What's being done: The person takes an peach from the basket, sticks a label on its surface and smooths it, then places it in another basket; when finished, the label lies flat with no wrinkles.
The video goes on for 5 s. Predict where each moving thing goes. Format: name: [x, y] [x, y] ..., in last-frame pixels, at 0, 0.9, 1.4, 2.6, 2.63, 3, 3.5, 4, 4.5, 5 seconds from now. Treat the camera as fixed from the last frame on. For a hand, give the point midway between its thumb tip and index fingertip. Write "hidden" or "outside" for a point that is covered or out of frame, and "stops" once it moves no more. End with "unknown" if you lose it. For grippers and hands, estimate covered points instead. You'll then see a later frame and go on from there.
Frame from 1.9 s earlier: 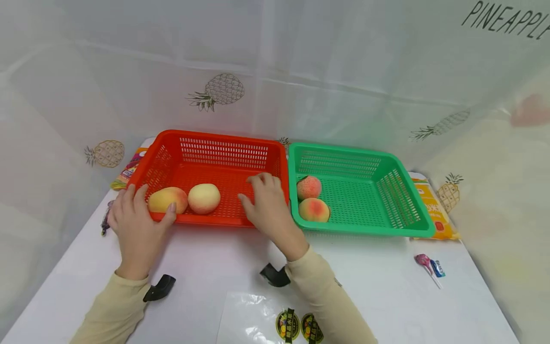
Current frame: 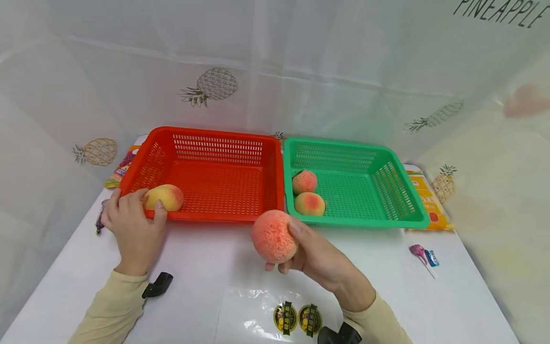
pink and cream peach: [275, 237] [282, 255] [286, 255] [288, 254] [288, 254] [288, 254] [288, 254] [288, 254] [288, 256] [290, 260]
glossy label backing sheet: [277, 317] [277, 317] [277, 318] [305, 297] [306, 297] [304, 297] [282, 318] stops
round black and gold label: [285, 317] [285, 317] [285, 317] [324, 280] [324, 280] [325, 272] [334, 273] [328, 263] [330, 250] [303, 247]
round black and gold label: [310, 319] [310, 319] [310, 319] [337, 258] [337, 258] [335, 260] [320, 322] [314, 309] stops
left hand: [148, 200] [241, 265] [283, 308] [321, 286] [321, 286] [315, 287] [288, 309] [295, 278] [301, 258] [294, 247]
right hand: [275, 225] [281, 252] [288, 250] [324, 294] [325, 293] [337, 292] [353, 281] [342, 263] [345, 252] [321, 254]

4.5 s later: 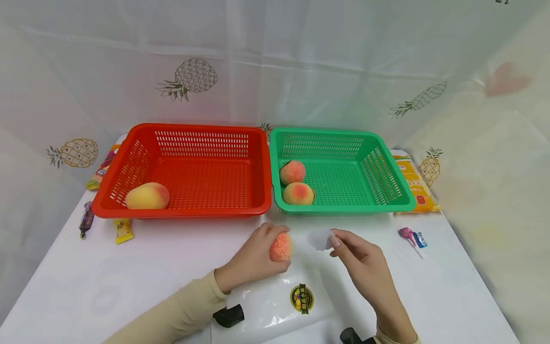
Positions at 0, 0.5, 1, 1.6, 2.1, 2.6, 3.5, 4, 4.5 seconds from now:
pink and cream peach: [277, 247] [276, 251] [272, 249] [272, 250] [272, 254] [271, 237] [281, 235] [283, 242] [285, 243]
round black and gold label: [321, 240] [291, 238] [283, 240] [283, 240] [284, 240] [278, 222] [284, 242] [289, 247] [291, 247]
left hand: [291, 249] [281, 238] [277, 241] [275, 243] [273, 242] [269, 230] [284, 235] [285, 237] [282, 234]
right hand: [333, 240] [306, 244] [293, 257] [278, 271] [283, 272] [300, 268] [292, 233] [297, 237] [308, 234]

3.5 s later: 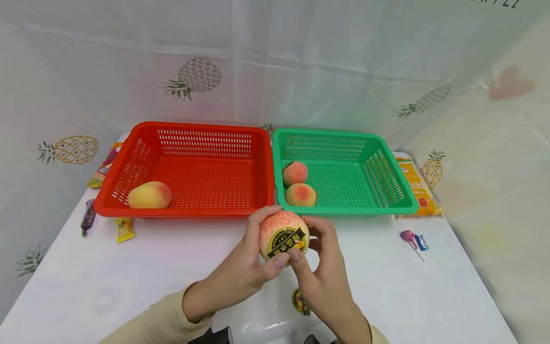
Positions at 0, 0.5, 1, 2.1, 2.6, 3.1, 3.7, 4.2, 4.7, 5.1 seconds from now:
pink and cream peach: [284, 236] [286, 243] [287, 244] [332, 175] [341, 184] [334, 192] [329, 194] stops
round black and gold label: [287, 244] [291, 248] [293, 249] [340, 178] [350, 188] [341, 198] stops
left hand: [287, 236] [288, 239] [284, 235] [347, 178] [352, 185] [346, 195] [336, 185] [181, 181] [130, 194] [124, 194]
right hand: [295, 234] [299, 238] [310, 235] [406, 185] stops

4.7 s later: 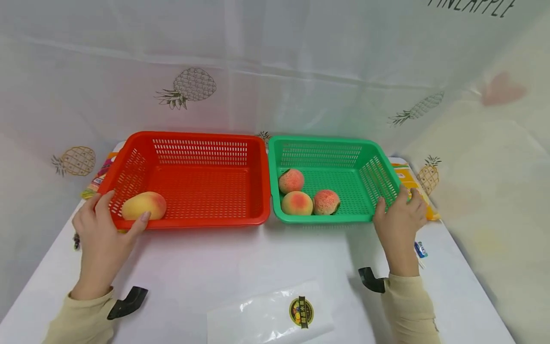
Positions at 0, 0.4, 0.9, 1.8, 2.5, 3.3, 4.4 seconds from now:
yellow peach: [143, 206] [143, 206] [141, 203] [177, 183] [277, 248] [275, 257] [275, 253]
left hand: [123, 206] [117, 206] [112, 205] [112, 208] [112, 208] [113, 208] [197, 255]

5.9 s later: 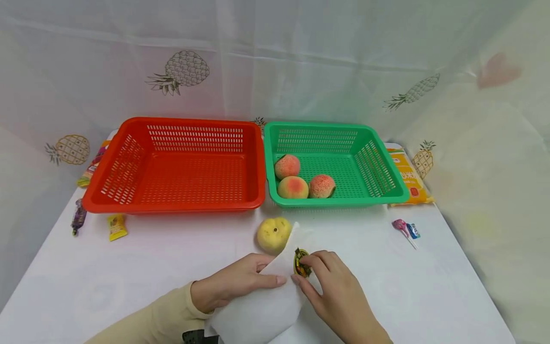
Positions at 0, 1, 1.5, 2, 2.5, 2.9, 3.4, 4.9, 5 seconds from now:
yellow peach: [274, 235] [274, 235] [276, 234] [280, 243] [278, 247] [277, 249] [281, 251] [289, 253] [290, 253]
glossy label backing sheet: [265, 296] [253, 302] stops
round black and gold label: [302, 263] [310, 251] [308, 238] [296, 236] [285, 243] [282, 244] [289, 238] [298, 249] [298, 249]
left hand: [288, 281] [267, 281] [280, 237] [282, 236] [281, 236] [282, 237] [282, 237] [292, 246] [293, 246]
right hand: [299, 275] [321, 257] [320, 244] [312, 244] [298, 258] [288, 266] [287, 266] [297, 237] [300, 237]

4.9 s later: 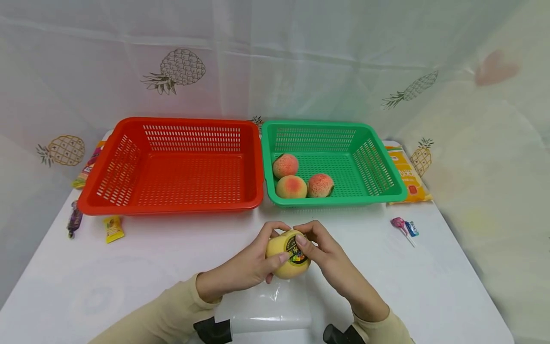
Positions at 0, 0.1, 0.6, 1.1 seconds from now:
yellow peach: [289, 254] [289, 254] [300, 211] [319, 153]
round black and gold label: [297, 249] [298, 249] [314, 215] [331, 156]
left hand: [292, 246] [292, 246] [307, 205] [327, 150]
right hand: [297, 237] [299, 237] [375, 197] [396, 177]

